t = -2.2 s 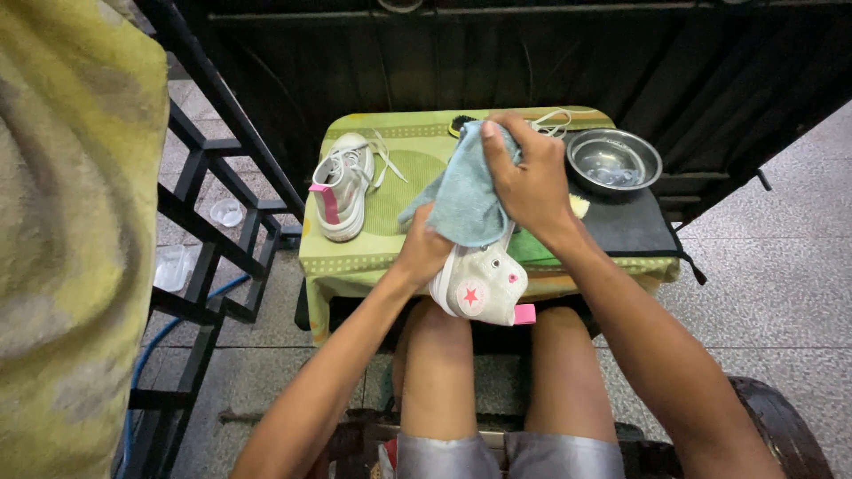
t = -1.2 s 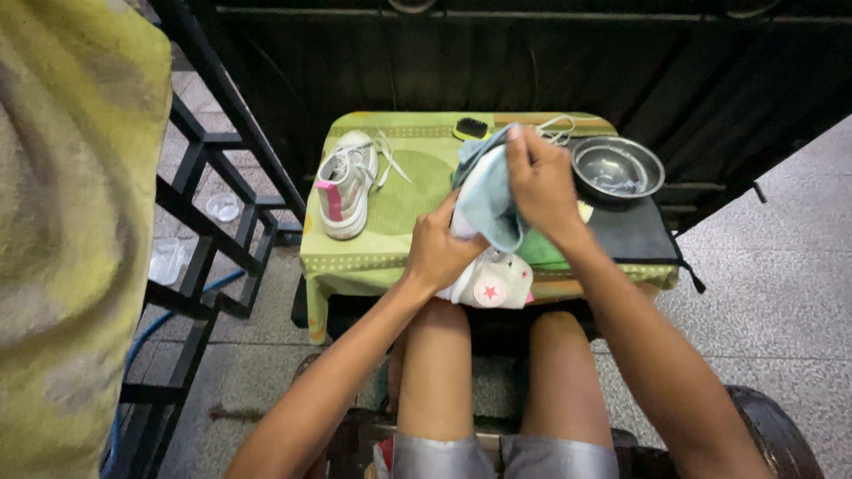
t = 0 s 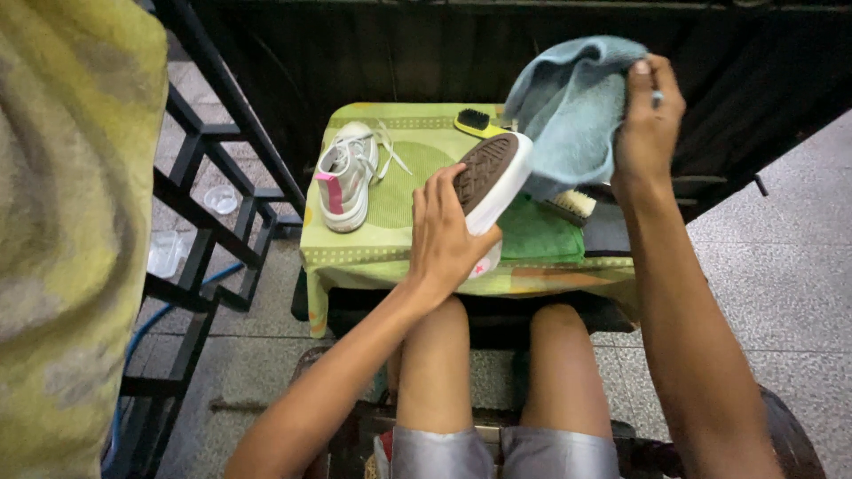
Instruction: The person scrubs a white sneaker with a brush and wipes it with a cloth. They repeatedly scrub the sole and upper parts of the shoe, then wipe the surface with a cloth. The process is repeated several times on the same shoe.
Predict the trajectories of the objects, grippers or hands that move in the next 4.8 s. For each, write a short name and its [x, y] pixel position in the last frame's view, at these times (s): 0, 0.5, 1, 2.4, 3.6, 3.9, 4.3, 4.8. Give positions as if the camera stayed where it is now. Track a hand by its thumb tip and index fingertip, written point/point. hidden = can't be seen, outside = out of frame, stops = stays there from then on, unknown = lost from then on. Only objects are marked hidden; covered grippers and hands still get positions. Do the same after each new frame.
unlaced white high-top sneaker: [487, 200] [486, 266] [490, 263] [498, 224] [504, 201] [469, 210] [467, 214] [454, 216]
light blue cloth: [570, 113] [477, 187] [474, 202] [506, 152] stops
wooden scrub brush with cream bristles: [570, 204] [570, 204] [570, 204] [563, 199] [622, 154] [574, 184] [570, 184] [554, 192]
left hand: [490, 230]/[462, 168] [484, 235]/[454, 182] [477, 233]/[444, 188] [500, 216]/[455, 180] [541, 224]/[519, 182] [515, 232]/[502, 190] [511, 243]/[501, 195] [515, 234]/[505, 199]
right hand: [642, 65]/[627, 69] [514, 121]/[506, 137] [460, 153]/[468, 130] [558, 211]/[568, 187] [624, 180]/[612, 129] [562, 210]/[562, 151] [555, 205]/[558, 150] [531, 236]/[533, 178]

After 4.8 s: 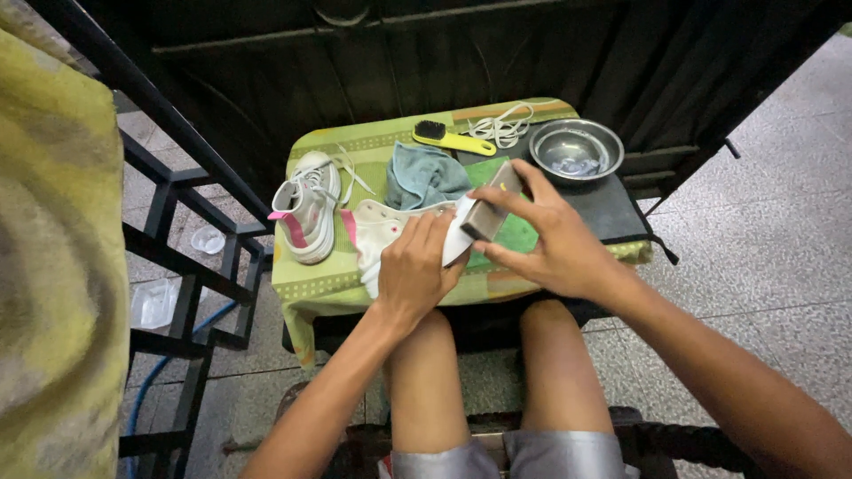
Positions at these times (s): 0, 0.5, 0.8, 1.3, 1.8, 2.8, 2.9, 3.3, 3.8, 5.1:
unlaced white high-top sneaker: [406, 237] [401, 239] [402, 239] [404, 241] [406, 240] [413, 237] [415, 237] [417, 236] [419, 233] [431, 228]
wooden scrub brush with cream bristles: [491, 202] [503, 190] [504, 190] [505, 190] [498, 196] [502, 200] [510, 187] [505, 194] [512, 188] [501, 188]
left hand: [470, 245]/[453, 213] [468, 248]/[447, 221] [466, 248]/[447, 226] [465, 252]/[450, 228] [466, 243]/[438, 224] [477, 260]/[455, 237] [480, 264]/[457, 240] [479, 263]/[455, 238] [468, 248]/[434, 230] [464, 247]/[424, 223]
right hand: [479, 248]/[469, 191] [488, 232]/[479, 181] [491, 233]/[489, 176] [489, 232]/[490, 179] [487, 243]/[489, 186] [494, 233]/[485, 179] [503, 224]/[501, 172] [499, 222]/[491, 174] [501, 223]/[514, 169] [507, 191]/[512, 174]

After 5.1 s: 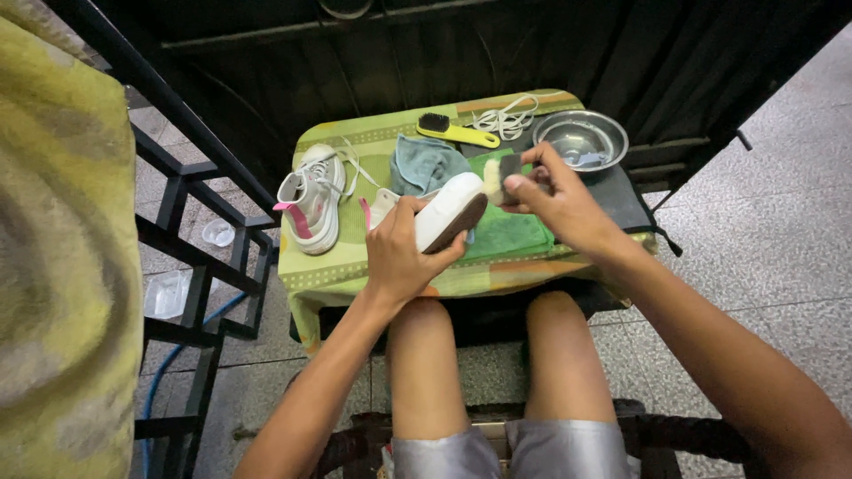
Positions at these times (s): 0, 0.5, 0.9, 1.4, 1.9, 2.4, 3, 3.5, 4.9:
unlaced white high-top sneaker: [433, 217] [438, 220] [447, 224] [447, 223] [437, 239] [434, 268] [436, 272] [441, 273] [452, 222]
wooden scrub brush with cream bristles: [503, 178] [512, 172] [514, 190] [511, 188] [512, 193] [487, 229] [496, 199] [505, 183] [516, 175]
left hand: [465, 235]/[426, 212] [468, 241]/[432, 216] [470, 250]/[436, 219] [467, 249]/[431, 220] [453, 233]/[428, 210] [426, 219]/[443, 231] [438, 223]/[446, 236] [433, 221]/[454, 231] [490, 235]/[449, 220]
right hand: [509, 181]/[515, 164] [522, 161]/[517, 158] [522, 179]/[519, 181] [518, 181]/[518, 182] [502, 204]/[515, 179] [501, 290]/[484, 197] [498, 250]/[494, 169] [516, 228]/[506, 146] [513, 199]/[519, 146]

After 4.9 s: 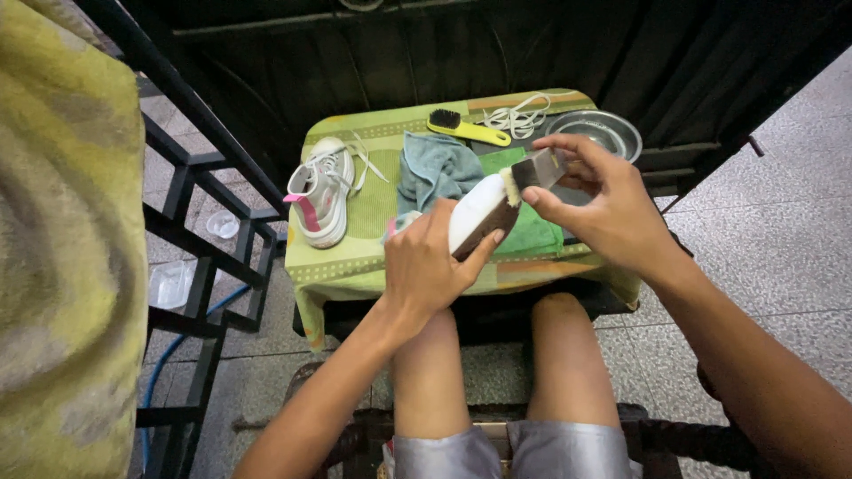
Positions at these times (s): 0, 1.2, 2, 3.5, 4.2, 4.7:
unlaced white high-top sneaker: [463, 221] [399, 206] [407, 215] [387, 218] [405, 205] [412, 206]
light blue cloth: [438, 166] [438, 166] [466, 169] [452, 237] [500, 225] [515, 215]
wooden scrub brush with cream bristles: [532, 174] [555, 157] [547, 195] [547, 195] [547, 195] hidden
left hand: [502, 234]/[460, 218] [461, 214]/[421, 197] [414, 179]/[402, 181] [449, 226]/[440, 218] [457, 225]/[463, 217] [454, 234]/[454, 230]
right hand: [527, 199]/[535, 145] [580, 142]/[549, 143] [482, 181]/[479, 158] [444, 220]/[470, 149] [491, 201]/[510, 154] [515, 177]/[510, 164]

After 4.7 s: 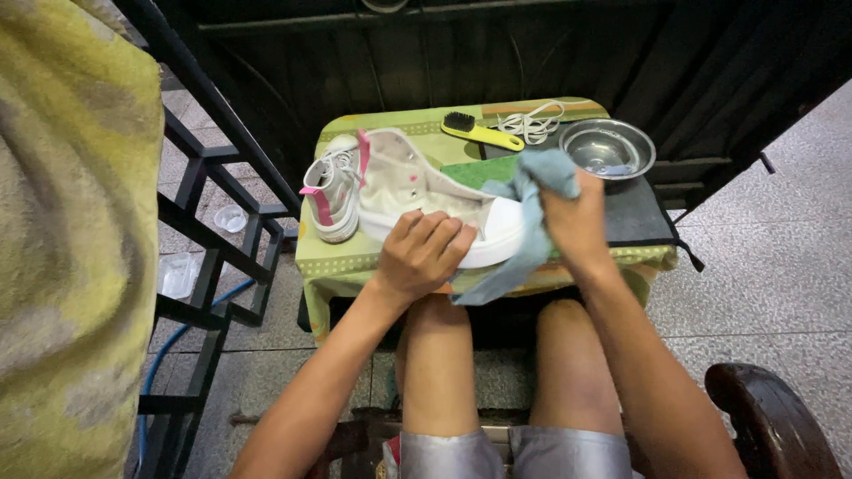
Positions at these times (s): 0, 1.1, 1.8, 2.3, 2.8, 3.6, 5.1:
unlaced white high-top sneaker: [429, 202] [471, 243] [491, 250] [489, 242] [488, 233] [486, 236] [484, 226]
light blue cloth: [535, 213] [572, 210] [566, 191] [567, 209] [550, 192] [561, 184] [552, 194]
left hand: [470, 232]/[469, 228] [418, 215]/[445, 192] [477, 267]/[490, 203] [470, 256]/[492, 205] [471, 264]/[474, 192] [466, 255]/[476, 189] [462, 252]/[469, 185]
right hand: [530, 179]/[525, 166] [549, 168]/[531, 169] [543, 162]/[538, 156] [528, 186]/[532, 160] [540, 154]/[542, 137] [559, 165]/[544, 176] [533, 136]/[539, 144]

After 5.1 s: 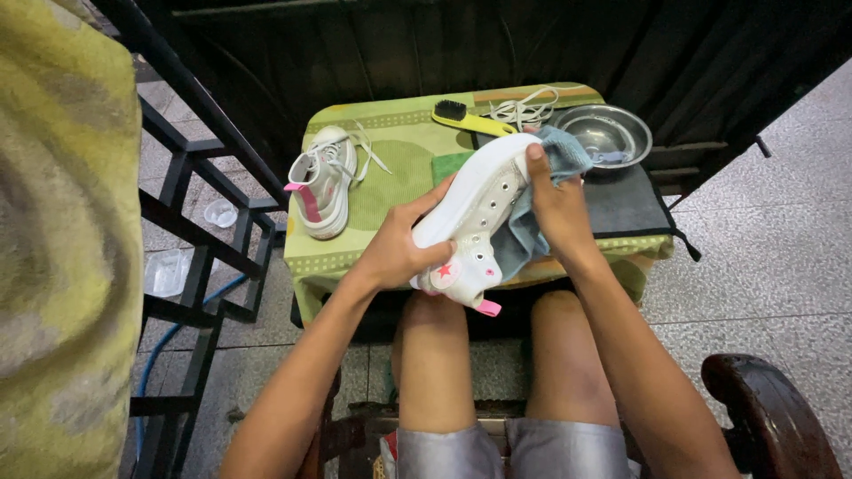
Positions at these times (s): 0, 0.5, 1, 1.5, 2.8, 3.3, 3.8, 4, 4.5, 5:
unlaced white high-top sneaker: [474, 220] [470, 215] [471, 217] [458, 254] [481, 281] [477, 285] [471, 276] [473, 276] [466, 269] [470, 284]
light blue cloth: [543, 186] [541, 171] [540, 169] [499, 190] [494, 207] [519, 190] [508, 218] [512, 216] [522, 226] [515, 230]
left hand: [452, 247]/[458, 177] [451, 238]/[455, 169] [449, 242]/[455, 174] [445, 203]/[453, 200] [475, 208]/[464, 187] [481, 228]/[493, 211] [455, 203]/[488, 211] [459, 211]/[488, 215] [450, 200]/[488, 206] [472, 218]/[491, 223]
right hand: [522, 124]/[530, 132] [538, 160]/[543, 135] [539, 152]/[547, 145] [492, 187]/[500, 170] [498, 207]/[501, 193] [532, 182]/[534, 173] [517, 198]/[505, 180] [504, 198]/[509, 181] [499, 194]/[517, 191] [492, 194]/[532, 208]

